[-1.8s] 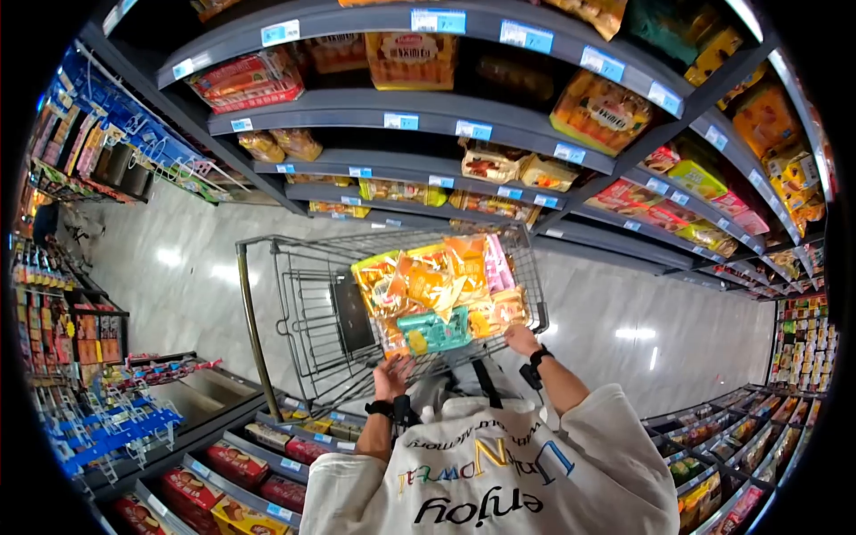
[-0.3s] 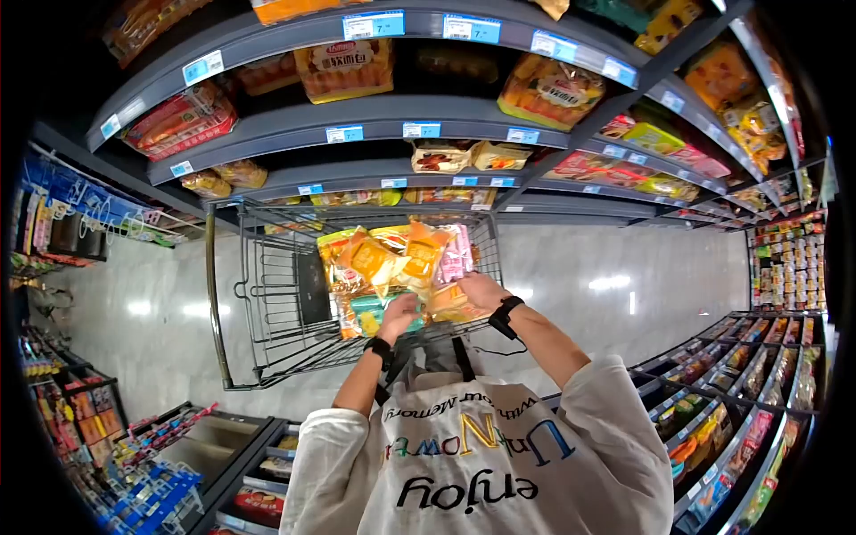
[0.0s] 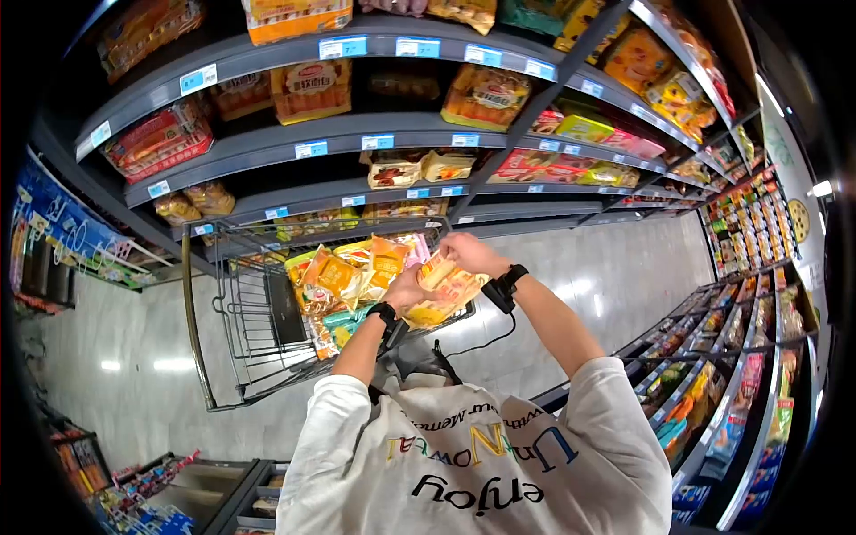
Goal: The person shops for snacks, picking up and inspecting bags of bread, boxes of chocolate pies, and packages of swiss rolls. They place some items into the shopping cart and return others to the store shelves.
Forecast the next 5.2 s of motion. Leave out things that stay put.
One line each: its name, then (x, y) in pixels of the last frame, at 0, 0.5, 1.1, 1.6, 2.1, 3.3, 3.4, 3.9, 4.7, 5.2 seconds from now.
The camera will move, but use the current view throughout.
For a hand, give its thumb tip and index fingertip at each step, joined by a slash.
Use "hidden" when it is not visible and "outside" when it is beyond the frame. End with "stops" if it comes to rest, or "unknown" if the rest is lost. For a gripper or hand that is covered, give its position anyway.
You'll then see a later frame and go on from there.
cream swiss roll package: (443, 292) (457, 237) (483, 157) outside outside (489, 20) stops
orange and cream bread bag: (385, 265) (385, 265) (385, 265) (385, 265) (385, 265) (384, 243) (385, 239) (414, 239) (571, 198) (607, 173)
left hand: (437, 297)/(424, 267) (429, 235)/(435, 226) (472, 171)/(455, 154) (486, 5)/outside (483, 17)/outside (344, 271)/(347, 269) (342, 269)/(345, 267) (375, 231)/(372, 230) (549, 211)/(544, 207) (586, 203)/(577, 189)
right hand: (452, 257)/(449, 255) (491, 261)/(487, 236) (520, 175)/(517, 155) (501, 18)/outside (507, 24)/outside (385, 274)/(396, 266) (378, 265)/(387, 261) (430, 249)/(427, 246) (608, 198)/(585, 192) (610, 187)/(610, 162)

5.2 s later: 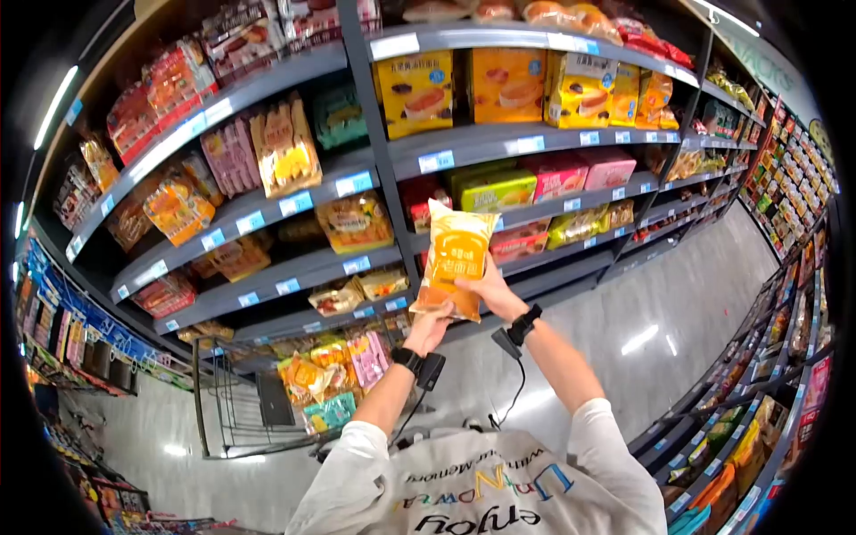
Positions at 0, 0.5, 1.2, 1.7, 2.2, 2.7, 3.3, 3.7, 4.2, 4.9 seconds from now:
orange and cream bread bag: (455, 261) (482, 83) outside outside stops
orange and cream bread bag: (308, 376) (308, 376) (308, 376) (308, 376) (308, 376) (311, 381) (309, 367) (337, 355) (424, 344) (506, 255)
left hand: (451, 302)/(447, 286) (453, 115)/(448, 102) (503, 12)/outside (508, 86)/(506, 62) (380, 358)/(381, 350) (316, 399)/(315, 398) (315, 366)/(323, 366) (341, 367)/(343, 365) (397, 346)/(395, 334) (466, 225)/(469, 224)
right hand: (458, 278)/(469, 241) (499, 102)/(507, 75) (538, 21)/(530, 0) (534, 55)/(536, 32) (466, 297)/(461, 286) (409, 363)/(410, 362) (424, 358)/(422, 359) (402, 341)/(403, 338) (462, 321)/(460, 316) (526, 289)/(517, 279)

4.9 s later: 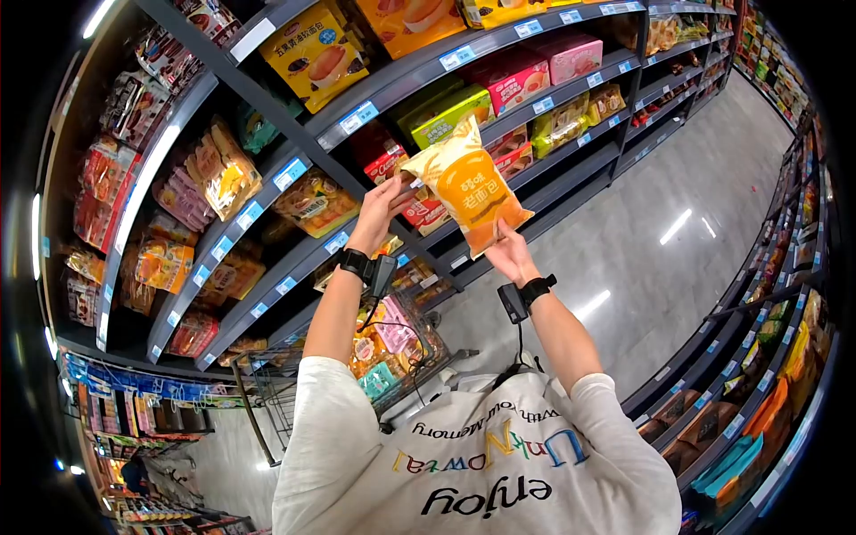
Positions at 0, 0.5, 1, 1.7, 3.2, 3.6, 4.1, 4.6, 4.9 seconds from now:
orange and cream bread bag: (468, 186) (444, 156) outside outside hidden hidden hidden outside outside
teal swiss roll package: (377, 383) hidden hidden hidden (377, 386) (382, 381) (353, 369) (338, 323) (320, 299)
left hand: (397, 173)/(408, 170) (460, 196)/(431, 162) outside outside (351, 390)/(345, 391) (361, 382)/(364, 380) (333, 377)/(337, 378) (321, 369)/(335, 355) (306, 353)/(315, 340)
right hand: (499, 218)/(488, 209) (471, 199)/(468, 177) (379, 4)/outside outside (399, 339)/(401, 338) (405, 341)/(407, 339) (390, 345)/(393, 341) (328, 321)/(330, 311) (305, 301)/(307, 289)

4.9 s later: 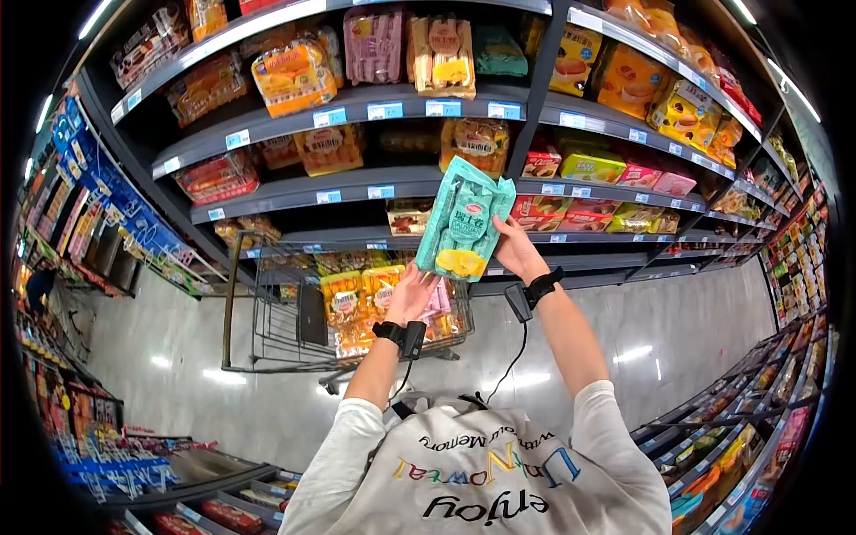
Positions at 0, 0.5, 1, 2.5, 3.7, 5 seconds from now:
teal swiss roll package: (465, 221) (473, 161) (497, 51) (503, 62) stops
pink swiss roll package: (436, 300) (436, 300) (436, 300) (436, 300) (394, 277) (375, 98)
left hand: (414, 262)/(425, 255) (449, 190)/(443, 173) (489, 62)/(466, 47) (347, 326)/(348, 323) (341, 302)/(350, 305) (352, 139)/(347, 129)
right hand: (495, 212)/(486, 204) (490, 147)/(501, 133) (501, 98)/(507, 67) (432, 314)/(434, 307) (414, 269)/(411, 266) (384, 124)/(400, 86)

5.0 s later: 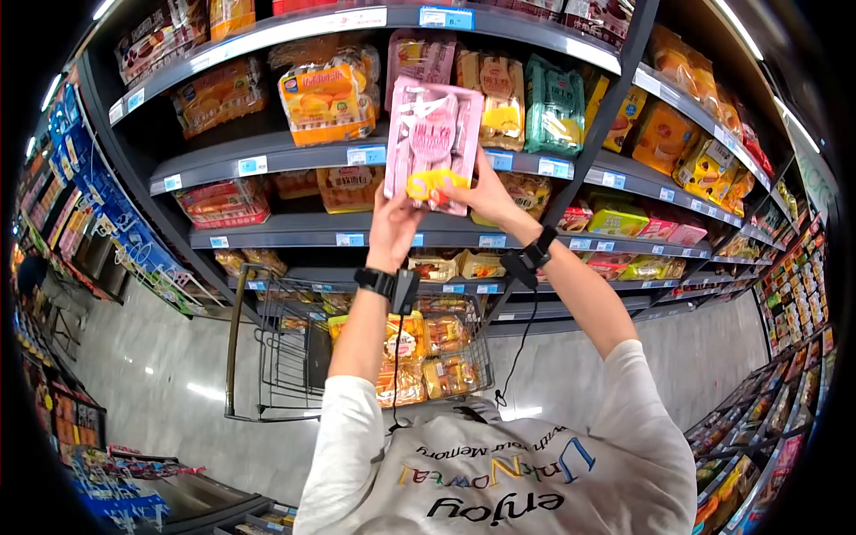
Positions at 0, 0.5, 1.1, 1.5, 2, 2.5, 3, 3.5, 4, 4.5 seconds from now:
pink swiss roll package: (433, 144) (418, 86) (415, 109) stops
clear gold bag of small breads: (449, 376) (449, 376) (449, 376) (449, 376) (444, 374) (442, 367) (417, 379) (401, 373) (349, 341) (354, 354)
wire shopping cart: (356, 350) (356, 350) (356, 350) (356, 350) (356, 350) (356, 350) (345, 364) (328, 363) (234, 365) (234, 365)
left hand: (402, 191)/(394, 175) (391, 113)/(391, 80) (381, 307)/(382, 304) (370, 393)/(371, 387) (364, 394)/(360, 393) (350, 398)/(349, 400) (289, 398)/(294, 401) (275, 393)/(281, 393) (312, 346)/(324, 346) (324, 363)/(336, 359)
right hand: (448, 181)/(464, 135) (439, 118)/(446, 75) (454, 294)/(446, 280) (456, 366)/(453, 365) (465, 359)/(464, 363) (457, 363)/(460, 361) (430, 380)/(434, 381) (419, 377)/(422, 378) (374, 332)/(380, 328) (398, 333)/(394, 325)

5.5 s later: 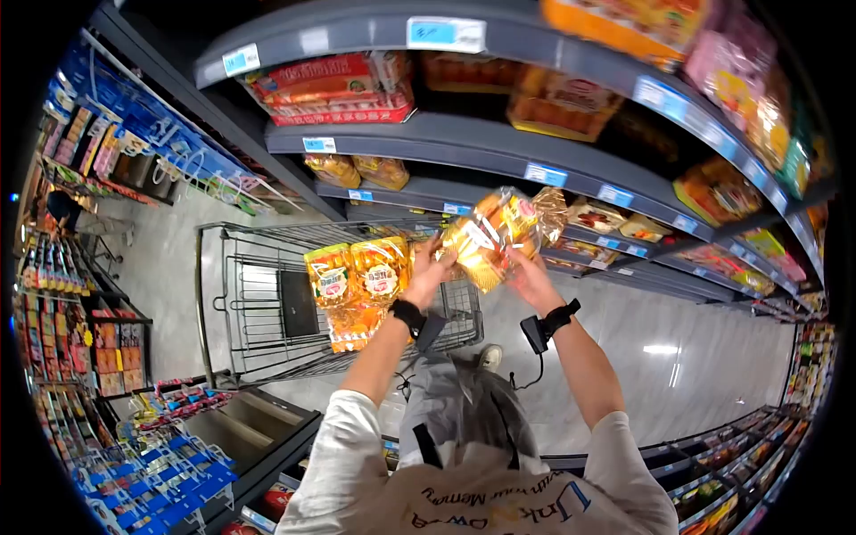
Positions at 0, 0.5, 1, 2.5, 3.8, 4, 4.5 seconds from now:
clear gold bag of small breads: (492, 238) (442, 176) stops
clear gold bag of small breads: (568, 283) (568, 283) (568, 283) (507, 268) (544, 286) (526, 255) (519, 212)
left hand: (455, 250)/(443, 233) (432, 186)/(424, 172) (384, 229)/(387, 222) (446, 306)/(462, 300) (501, 279)/(507, 277) (478, 233)/(476, 224) (484, 198)/(481, 185)
right hand: (509, 248)/(507, 236) (444, 177)/(452, 167) (450, 208)/(464, 187) (530, 316)/(541, 288) (567, 315)/(581, 293) (525, 251)/(537, 237) (495, 180)/(501, 173)

